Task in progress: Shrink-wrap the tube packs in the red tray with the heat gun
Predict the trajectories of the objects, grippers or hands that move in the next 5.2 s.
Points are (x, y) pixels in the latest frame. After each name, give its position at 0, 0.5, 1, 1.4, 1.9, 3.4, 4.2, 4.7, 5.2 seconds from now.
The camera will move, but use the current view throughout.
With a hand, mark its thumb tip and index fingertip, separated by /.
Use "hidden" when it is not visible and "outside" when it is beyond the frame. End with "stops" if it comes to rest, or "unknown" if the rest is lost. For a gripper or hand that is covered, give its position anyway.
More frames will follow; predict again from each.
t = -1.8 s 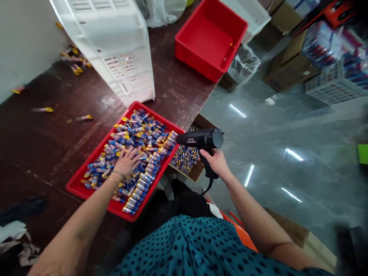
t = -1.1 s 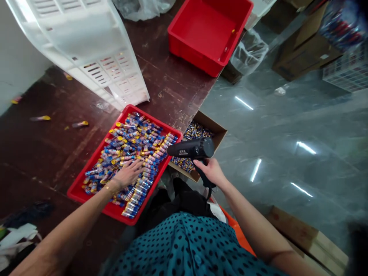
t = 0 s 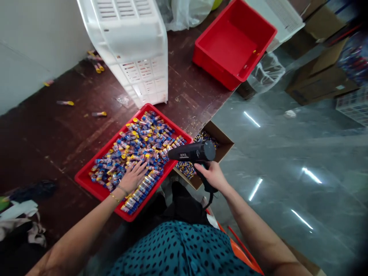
black heat gun: (195, 153) (188, 166) (181, 190) (181, 160) (206, 158) (216, 138) (202, 147) (184, 172) (177, 177)
left hand: (145, 177)/(151, 170) (148, 182)/(151, 172) (139, 195)/(141, 183) (116, 181)/(111, 172) (154, 165)/(157, 160) (169, 159)/(175, 153) (147, 191)/(155, 183) (141, 190)/(145, 179) (143, 172)/(146, 160)
right hand: (195, 162)/(194, 162) (187, 177)/(190, 178) (178, 202)/(183, 201) (173, 172)/(175, 173) (202, 165)/(202, 169) (213, 147)/(212, 152) (198, 157)/(200, 158) (180, 185)/(184, 185) (174, 190)/(179, 189)

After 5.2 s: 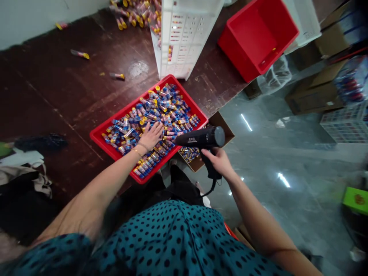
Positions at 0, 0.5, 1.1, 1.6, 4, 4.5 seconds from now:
black heat gun: (204, 140) (197, 145) (228, 126) (218, 131) (206, 134) (191, 144)
left hand: (160, 139)/(164, 129) (136, 177)/(139, 171) (173, 128)/(182, 124) (145, 158)/(146, 152) (164, 127)/(163, 125) (128, 172)/(128, 171)
right hand: (202, 149)/(202, 152) (196, 153)/(198, 159) (224, 133)/(221, 136) (218, 139)/(214, 141) (203, 144)/(203, 146) (191, 156)/(195, 159)

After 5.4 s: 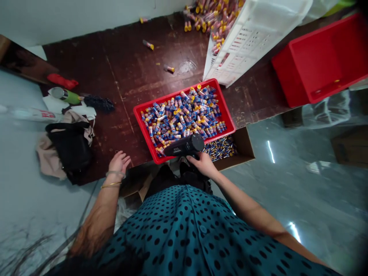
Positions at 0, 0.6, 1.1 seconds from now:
black heat gun: (187, 146) (218, 136) (247, 133)
left hand: (126, 156)/(124, 152) (154, 156)/(153, 153) unknown
right hand: (187, 157)/(188, 158) (213, 144)/(215, 149) (242, 139)/(238, 140)

